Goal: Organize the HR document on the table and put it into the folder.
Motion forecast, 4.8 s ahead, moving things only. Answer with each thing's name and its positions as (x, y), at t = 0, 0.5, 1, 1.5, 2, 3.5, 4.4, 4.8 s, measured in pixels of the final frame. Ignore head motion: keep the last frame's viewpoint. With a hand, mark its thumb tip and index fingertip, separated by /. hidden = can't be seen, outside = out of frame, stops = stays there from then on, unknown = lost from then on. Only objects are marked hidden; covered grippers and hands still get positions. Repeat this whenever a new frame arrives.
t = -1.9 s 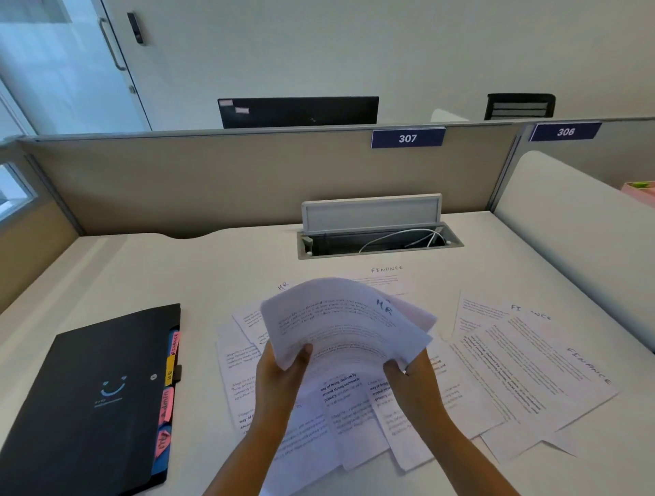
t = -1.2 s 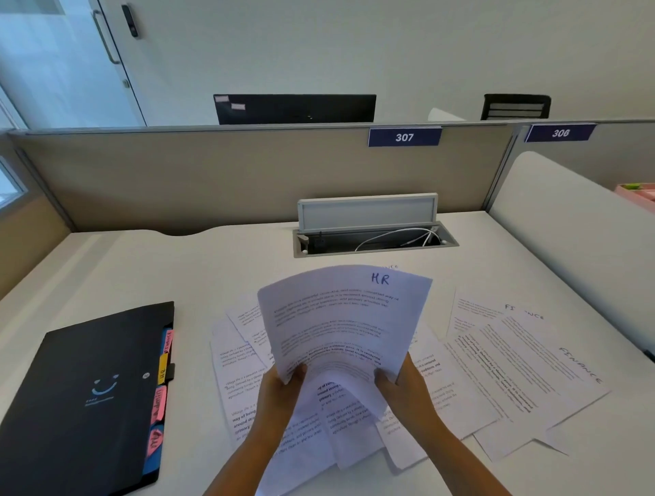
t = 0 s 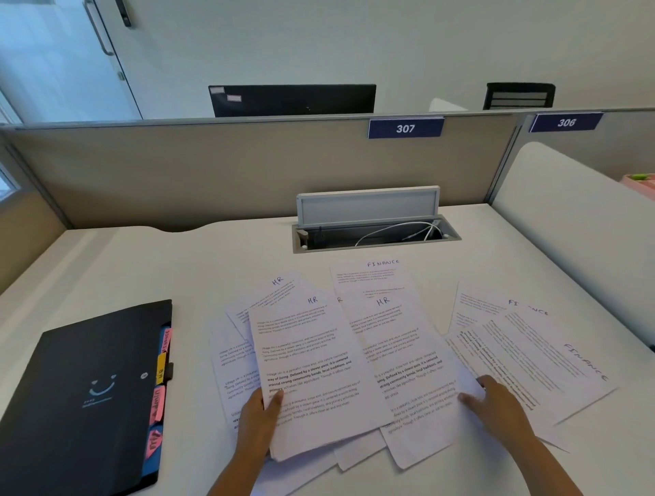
stack of white HR papers: (315, 370) (314, 370) (293, 376) (307, 345) (342, 311) (305, 384) (312, 390) (317, 389)
white sheet marked HR: (411, 374) (443, 328) (370, 358) (325, 404) (346, 371) (304, 388) (314, 394) (318, 394)
white sheet marked HR: (358, 448) (358, 448) (358, 448) (358, 448) (358, 448) (358, 448) (409, 406) (409, 403)
left hand: (281, 389)/(280, 388) (273, 389)/(279, 393) (270, 385)/(279, 396) (275, 392)/(279, 384) (292, 354)/(299, 343) (259, 405)/(262, 412) (262, 402)/(266, 417) (262, 410)/(266, 413)
right hand: (458, 393)/(477, 387) (522, 375)/(516, 369) (454, 390)/(446, 383) (401, 415)/(400, 404) (402, 356)/(392, 346) (415, 398)/(428, 390) (428, 390)/(433, 388) (460, 371)/(452, 345)

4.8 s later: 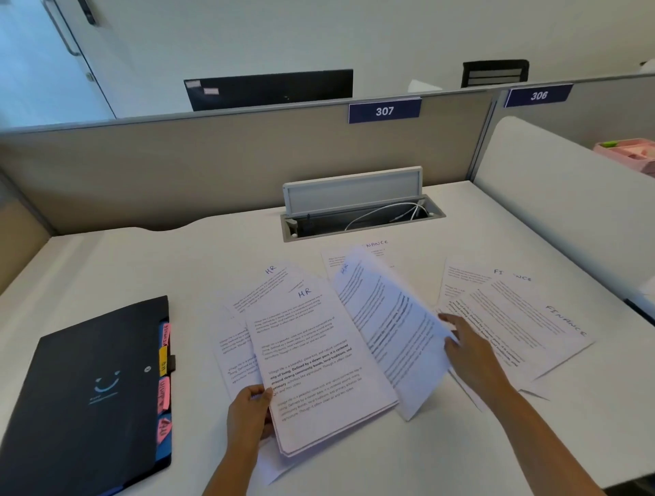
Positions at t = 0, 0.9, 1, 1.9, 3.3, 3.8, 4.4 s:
stack of white HR papers: (317, 366) (286, 377) (287, 375) (313, 349) (336, 321) (393, 320) (399, 337)
white sheet marked HR: (391, 329) (327, 379) (323, 380) (325, 375) (336, 321) (393, 320) (399, 337)
white sheet marked HR: (261, 291) (261, 291) (261, 291) (261, 291) (261, 291) (261, 291) (305, 312)
left hand: (266, 390)/(270, 392) (266, 390)/(269, 393) (267, 389)/(270, 393) (265, 382)/(273, 381) (285, 352)/(290, 343) (268, 354)/(278, 353) (267, 348)/(274, 356)
right hand: (450, 336)/(441, 313) (378, 400)/(393, 378) (371, 396)/(389, 380) (370, 369)/(371, 358) (386, 343)/(377, 336) (441, 330)/(436, 326) (461, 325)/(441, 338)

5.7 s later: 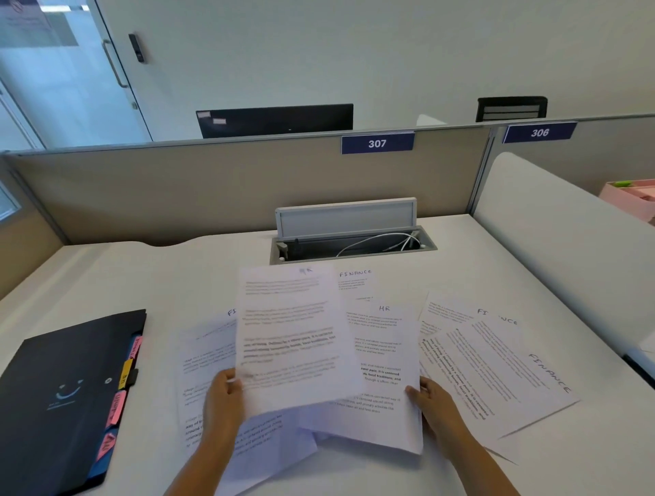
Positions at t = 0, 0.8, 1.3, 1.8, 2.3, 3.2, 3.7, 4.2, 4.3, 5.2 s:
stack of white HR papers: (379, 380) (375, 370) (359, 288) (350, 301) (341, 332) (338, 332) (340, 377) (339, 377) (340, 377) (362, 382)
white sheet marked HR: (295, 337) (367, 401) (345, 328) (336, 331) (334, 335) (332, 333) (335, 378) (333, 379) (334, 379) (353, 385)
white sheet marked HR: (241, 424) (241, 424) (241, 424) (241, 424) (241, 424) (241, 424) (241, 424) (229, 405) (226, 403) (274, 365)
left hand: (233, 385)/(244, 374) (311, 387)/(314, 392) (294, 336)/(302, 328) (286, 340)/(288, 329) (287, 327)/(289, 321) (285, 375)/(289, 369) (217, 425)/(202, 419) (197, 439)/(176, 437) (195, 442)/(180, 436) (232, 409)/(243, 407)
right hand: (407, 387)/(403, 379) (409, 394)/(402, 374) (405, 342)/(401, 326) (392, 349)/(391, 327) (386, 339)/(388, 330) (389, 369)/(379, 356) (390, 381)/(378, 386) stops

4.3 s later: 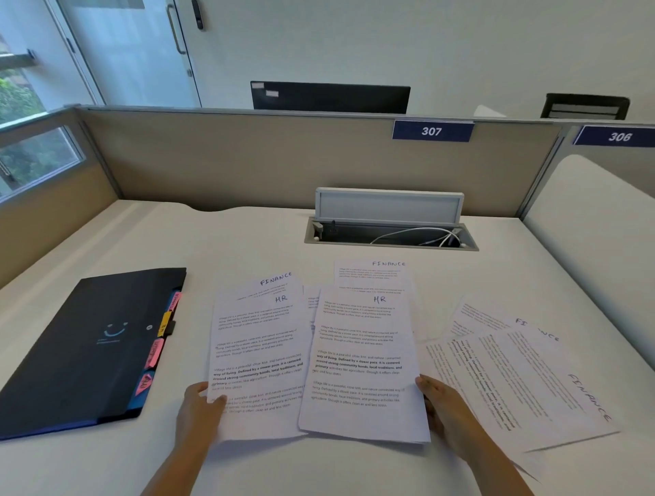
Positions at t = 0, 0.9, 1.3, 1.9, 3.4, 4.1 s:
stack of white HR papers: (363, 362) (385, 370) (364, 364) (364, 322) (319, 348) (270, 344)
white sheet marked HR: (363, 362) (385, 370) hidden hidden hidden hidden
white sheet marked HR: (258, 366) (310, 338) (358, 388) (363, 345) (314, 348) (258, 343)
left hand: (221, 397)/(208, 388) (259, 373)/(268, 373) (300, 393)/(306, 396) (325, 347)/(328, 344) (209, 344)/(209, 338) (140, 374)/(115, 347)
right hand: (415, 379)/(404, 375) (416, 378)/(405, 376) (405, 383)/(397, 383) (407, 361)/(403, 336) (358, 380)/(346, 363) (302, 373)/(292, 358)

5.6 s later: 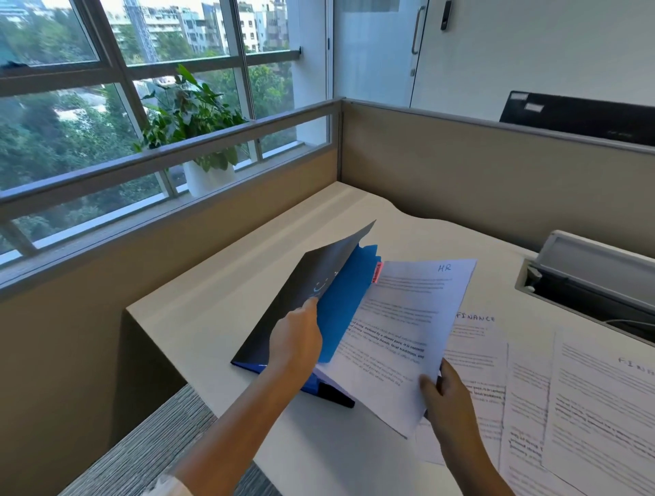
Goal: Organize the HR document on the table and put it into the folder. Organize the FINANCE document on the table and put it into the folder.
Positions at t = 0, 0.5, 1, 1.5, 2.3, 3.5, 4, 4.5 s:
stack of white HR papers: (399, 337) (383, 341) (349, 390) hidden hidden hidden hidden hidden
white sheet marked HR: (399, 337) (383, 341) hidden hidden hidden hidden hidden hidden
black folder with smiley and colored tabs: (305, 302) (305, 316) (311, 314) (313, 311) (328, 298) stops
white sheet marked FINANCE: outside outside outside outside outside outside (602, 493) (603, 485)
left hand: (319, 316)/(317, 294) (320, 332)/(320, 309) (319, 334)/(323, 308) (321, 329)/(324, 304) (412, 403)/(407, 382) (481, 462)/(469, 450) (520, 433)/(518, 462) (506, 443)/(516, 441)
right hand: (423, 373)/(421, 350) (393, 362)/(387, 344) (359, 351)/(349, 350) (350, 351)/(342, 351) outside/(555, 487) outside outside outside

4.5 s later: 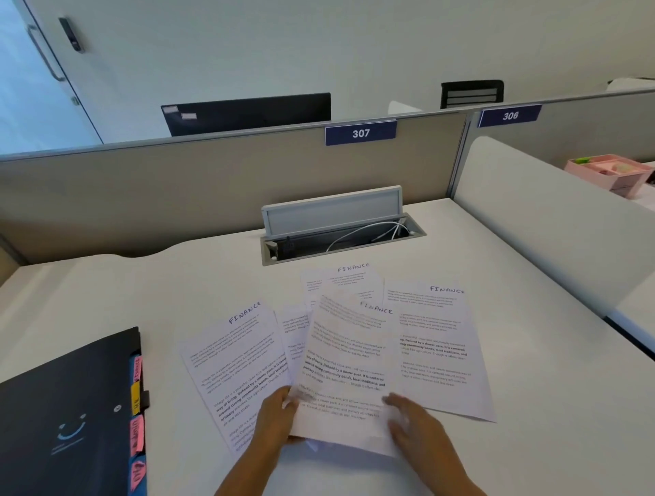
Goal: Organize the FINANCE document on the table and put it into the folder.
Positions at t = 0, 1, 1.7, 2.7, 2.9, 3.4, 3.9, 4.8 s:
white sheet marked FINANCE: (346, 370) (340, 329) (330, 378) (295, 386) (294, 316) (305, 266) (314, 220) hidden
white sheet marked FINANCE: (438, 348) (438, 348) (427, 345) (357, 369) (340, 400) (335, 374) (324, 311) (340, 344)
left hand: (296, 397)/(302, 388) (290, 356)/(295, 351) (287, 384)/(291, 390) (286, 387)/(292, 395) (276, 378)/(288, 402) (277, 370)/(280, 363) (267, 334)/(273, 322) (285, 359)/(292, 360)
right hand: (389, 414)/(386, 387) (387, 358)/(387, 336) (444, 378)/(490, 382) (405, 384)/(412, 384) (383, 406)/(398, 399) (396, 387)/(390, 375) (400, 337)/(389, 326) (392, 362)/(387, 350)

